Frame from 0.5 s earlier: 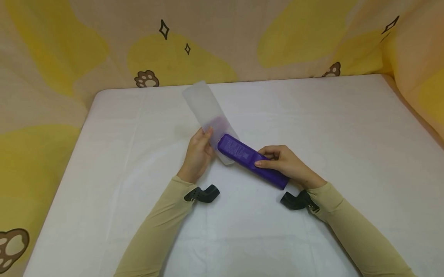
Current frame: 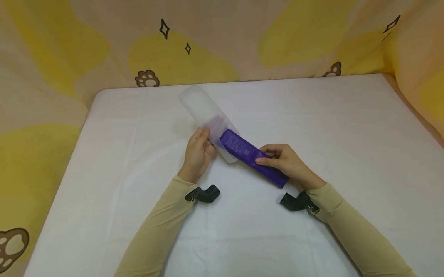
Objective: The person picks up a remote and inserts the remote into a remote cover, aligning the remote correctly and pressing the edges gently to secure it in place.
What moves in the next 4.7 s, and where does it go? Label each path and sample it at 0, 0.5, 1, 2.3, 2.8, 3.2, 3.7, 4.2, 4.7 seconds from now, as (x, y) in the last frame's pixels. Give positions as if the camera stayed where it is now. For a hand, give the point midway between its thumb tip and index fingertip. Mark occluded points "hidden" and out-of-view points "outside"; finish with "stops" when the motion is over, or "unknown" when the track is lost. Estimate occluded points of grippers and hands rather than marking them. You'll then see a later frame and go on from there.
white and purple remote control: (253, 158) (252, 156) (251, 157) (247, 156) (246, 156) (245, 157) stops
translucent silicone remote cover: (212, 124) (212, 120) (213, 119) (216, 117) (217, 118) (220, 118) (219, 120) (215, 122) (215, 122)
left hand: (209, 125) (216, 126) (221, 130) (223, 129) (225, 131) (228, 132) (227, 132) (220, 130) (220, 128)
right hand: (252, 159) (253, 158) (253, 159) (248, 158) (246, 159) (246, 159) (243, 160) stops

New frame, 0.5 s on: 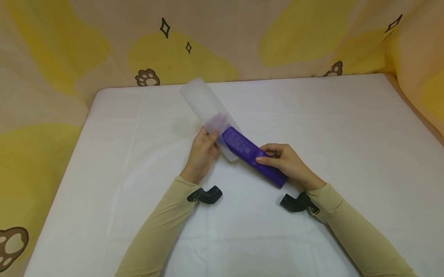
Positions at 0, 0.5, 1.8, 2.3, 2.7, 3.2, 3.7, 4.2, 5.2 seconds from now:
white and purple remote control: (253, 156) (252, 157) (248, 156) (246, 156) (246, 156) (244, 156) (242, 157) (243, 157) (229, 147)
translucent silicone remote cover: (213, 119) (214, 118) (217, 116) (218, 117) (221, 117) (220, 120) (215, 122) (216, 121) (200, 115)
left hand: (217, 126) (221, 129) (224, 129) (226, 131) (228, 132) (228, 131) (220, 129) (220, 128) (205, 120)
right hand: (254, 158) (253, 159) (249, 158) (247, 159) (246, 159) (244, 160) (243, 164) stops

